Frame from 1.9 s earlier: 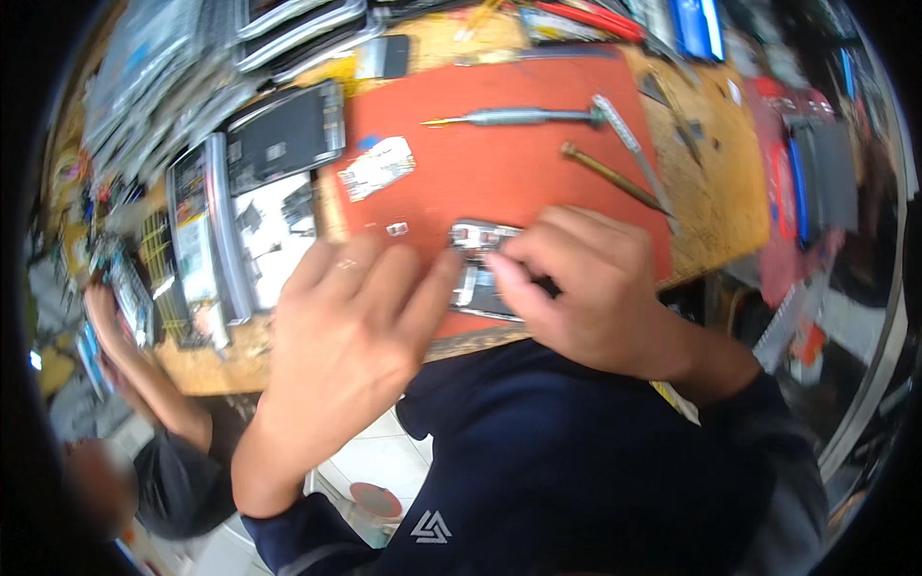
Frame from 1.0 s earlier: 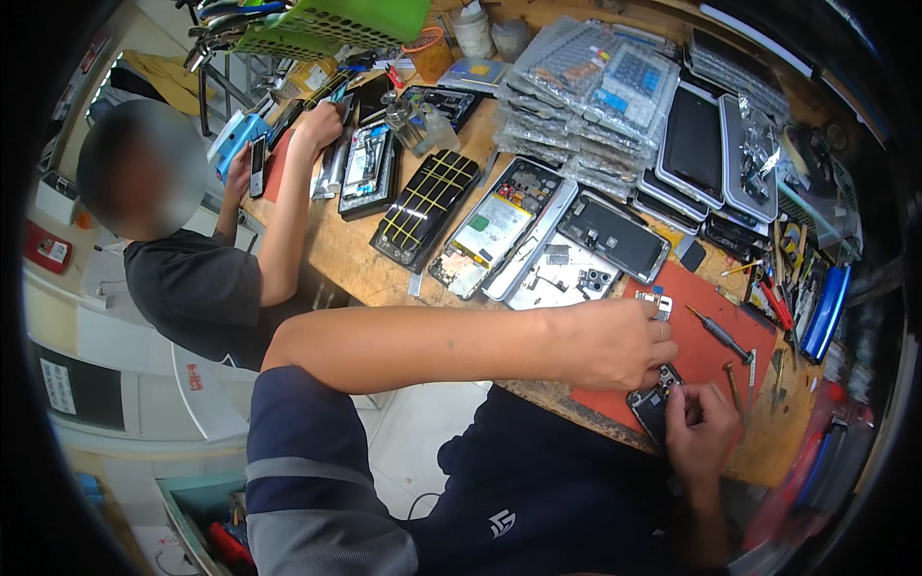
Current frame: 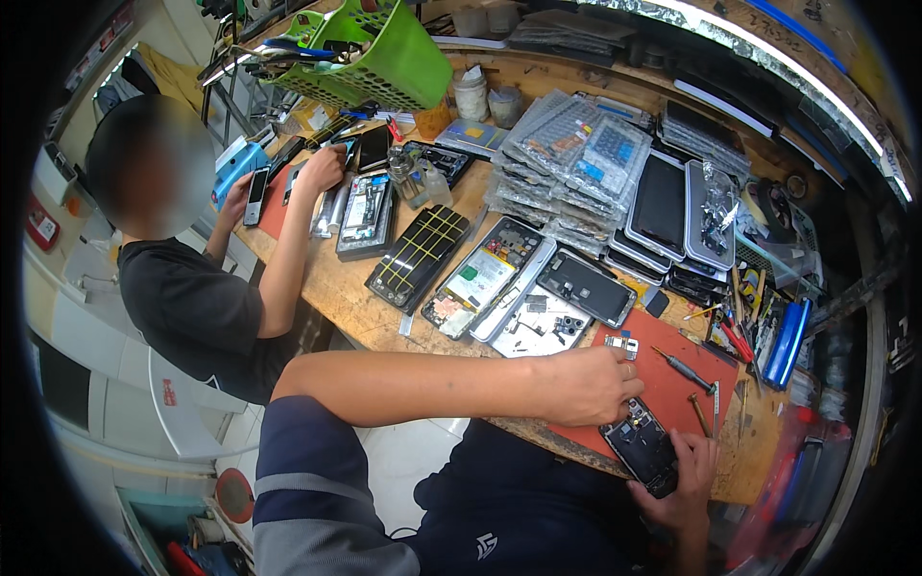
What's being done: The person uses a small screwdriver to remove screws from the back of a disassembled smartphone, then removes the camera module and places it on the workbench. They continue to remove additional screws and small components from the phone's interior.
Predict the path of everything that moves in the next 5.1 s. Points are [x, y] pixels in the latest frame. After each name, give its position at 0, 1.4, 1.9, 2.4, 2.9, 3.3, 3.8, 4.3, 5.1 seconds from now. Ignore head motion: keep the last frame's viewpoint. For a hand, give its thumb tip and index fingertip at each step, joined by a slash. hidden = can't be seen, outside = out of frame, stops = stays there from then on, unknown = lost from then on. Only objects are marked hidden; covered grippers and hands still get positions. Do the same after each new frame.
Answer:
left hand: [607, 414]/[615, 404] [579, 430]/[597, 413] [574, 429]/[610, 409] [577, 431]/[609, 410] [564, 436]/[607, 412] [570, 434]/[610, 409] [572, 438]/[608, 410] [571, 438]/[611, 408] [590, 439]/[604, 423]
right hand: [630, 487]/[674, 432] [625, 484]/[670, 424] [634, 404]/[632, 400] [626, 412]/[630, 411] [621, 411]/[630, 407] [622, 408]/[634, 407] [630, 401]/[633, 395] stops

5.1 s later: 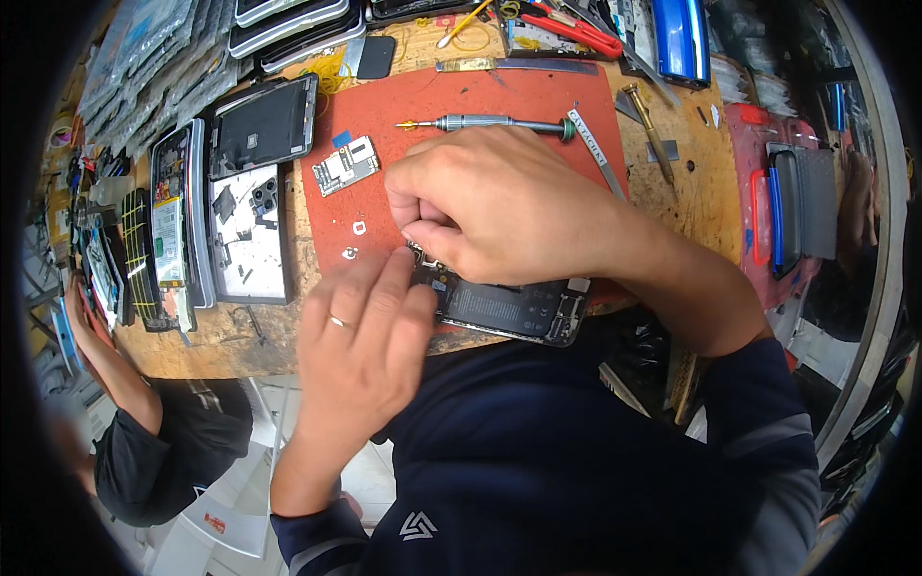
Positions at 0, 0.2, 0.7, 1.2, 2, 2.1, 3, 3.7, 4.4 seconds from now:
opened smartphone chassis: [500, 295] [498, 297] [495, 293] [498, 282] [502, 277] [501, 277] [492, 291] [492, 290] hidden
brass precision screwdriver: [568, 180] [568, 180] [568, 180] [568, 180] [605, 140] [566, 136] [473, 211] [474, 223] [476, 187]
left hand: [419, 312]/[416, 286] [427, 311]/[432, 287] [402, 320]/[407, 271] [401, 318]/[412, 267] [420, 315]/[419, 265] [422, 315]/[421, 264] [416, 331]/[416, 277] [416, 323]/[417, 277] unknown
right hand: [433, 227]/[435, 217] [432, 228]/[434, 218] [428, 226]/[432, 218] [554, 129]/[541, 109] [570, 144]/[572, 121] [528, 156]/[529, 132] [435, 247]/[422, 227] [440, 246]/[425, 229] [434, 234]/[428, 216]

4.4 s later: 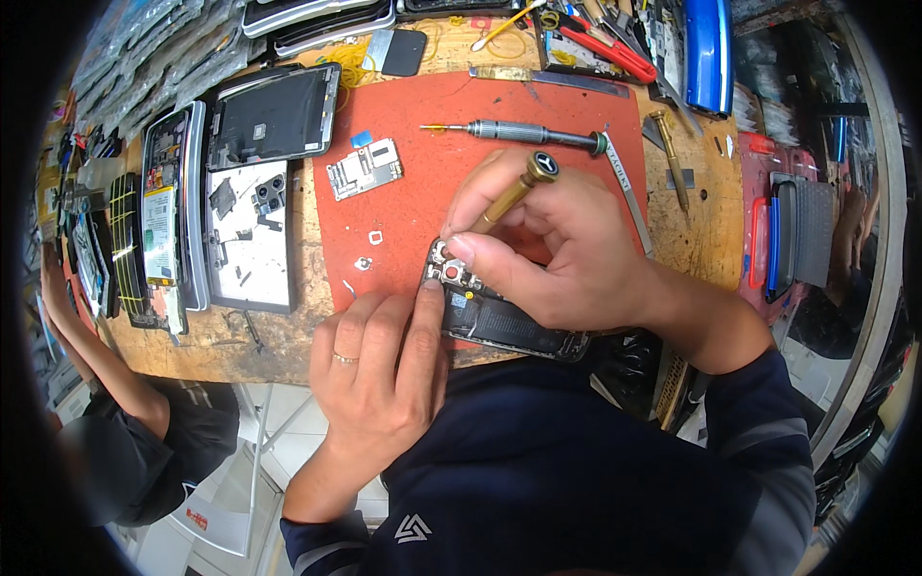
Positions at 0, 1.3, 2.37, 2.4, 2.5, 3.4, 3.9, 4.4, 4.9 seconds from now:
opened smartphone chassis: hidden [506, 304] [508, 305] [508, 306] [508, 305] [511, 303] [512, 310] [525, 314] [557, 312]
brass precision screwdriver: [504, 203] [504, 245] [497, 223] [497, 225] [500, 209] [516, 187] [489, 216] [475, 215] [537, 158]
right hand: [458, 250]/[455, 231] [464, 266]/[470, 255] [459, 249]/[452, 236] [459, 248]/[451, 236] [456, 249]/[448, 231] [466, 237]/[462, 216] [459, 250]/[453, 236] [457, 256]/[454, 246] [520, 202]/[510, 184]

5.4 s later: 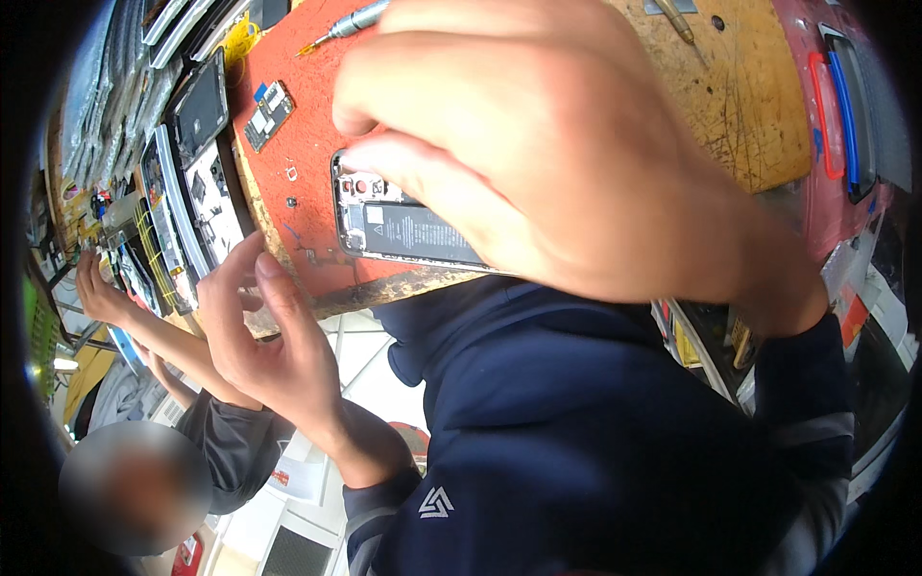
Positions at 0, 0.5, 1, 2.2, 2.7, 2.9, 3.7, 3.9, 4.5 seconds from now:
opened smartphone chassis: [439, 219] [430, 216] [427, 209] [415, 207] [414, 207] [412, 207] [410, 207] stops
brass precision screwdriver: [341, 123] [378, 199] [377, 182] [367, 193] [372, 192] [370, 193] hidden hidden hidden
left hand: [271, 253]/[263, 237] [322, 204]/[317, 208] [324, 208]/[315, 214] [326, 208]/[318, 201] stops
right hand: [391, 161]/[387, 129] [386, 217]/[353, 167] [434, 231]/[446, 214] [429, 230]/[438, 215] [427, 223]/[439, 211] [427, 223]/[442, 213] [411, 220]/[432, 204] stops

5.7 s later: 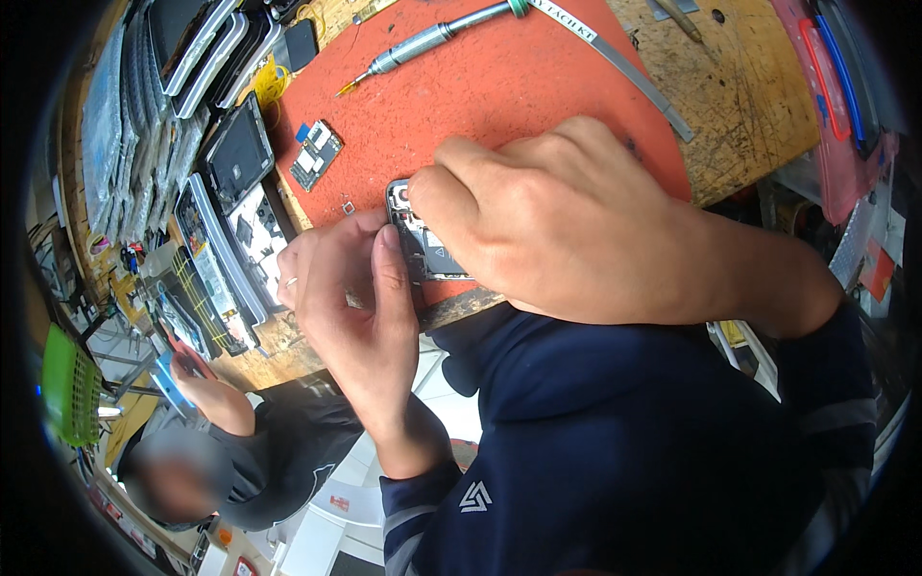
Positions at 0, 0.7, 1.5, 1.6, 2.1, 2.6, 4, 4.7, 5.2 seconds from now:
opened smartphone chassis: [464, 233] [465, 234] [439, 245] [439, 245] [462, 235] [486, 233] [465, 256] [498, 233] [498, 233]
brass precision screwdriver: hidden hidden hidden hidden hidden hidden hidden [374, 159] [504, 44]
left hand: [387, 234]/[380, 226] [387, 235]/[378, 224] [387, 235]/[378, 224] [388, 236]/[379, 225] [387, 235]/[376, 228] [330, 215]/[320, 212] [390, 227]/[369, 221] [372, 248]/[363, 251] [359, 309]/[357, 310]
right hand: [474, 229]/[480, 216] [467, 234]/[478, 219] [456, 223]/[477, 210] [451, 225]/[473, 210] [479, 225]/[486, 213] [488, 202]/[490, 188] [448, 240]/[449, 221] [443, 206]/[406, 184] [507, 60]/[490, 33]

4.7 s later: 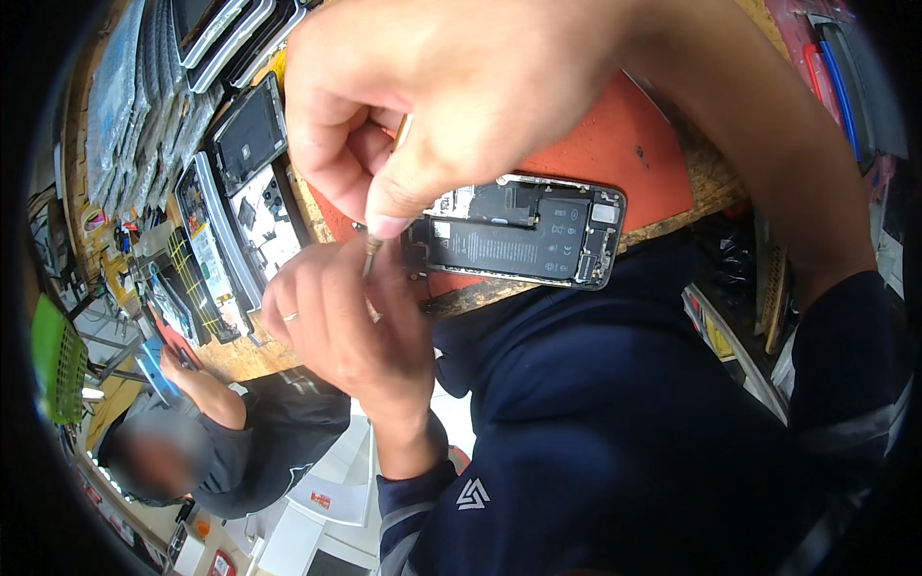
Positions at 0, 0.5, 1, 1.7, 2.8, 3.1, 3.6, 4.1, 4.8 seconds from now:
opened smartphone chassis: [511, 230] [511, 230] [484, 225] [491, 223] [495, 218] [497, 217] [493, 221] stops
brass precision screwdriver: [399, 144] [526, 48] outside stops
small black flex cable component: [404, 277] [404, 277] [400, 281] hidden [434, 224] [429, 231] [419, 236] [427, 228] [429, 230]
left hand: [380, 237]/[371, 239] [360, 300]/[357, 300] [394, 278]/[380, 282] [382, 238]/[379, 237] [438, 248]/[423, 210] [427, 248]/[418, 209] [397, 254]/[398, 225] [409, 261]/[417, 216] [399, 263]/[414, 217]
right hand: [467, 194]/[428, 172] [531, 63]/[516, 37] [519, 214]/[503, 202] [493, 247]/[466, 224] [485, 250]/[464, 220] [479, 253]/[459, 229] [481, 243]/[462, 224] [474, 253]/[455, 239] [480, 257]/[459, 243]

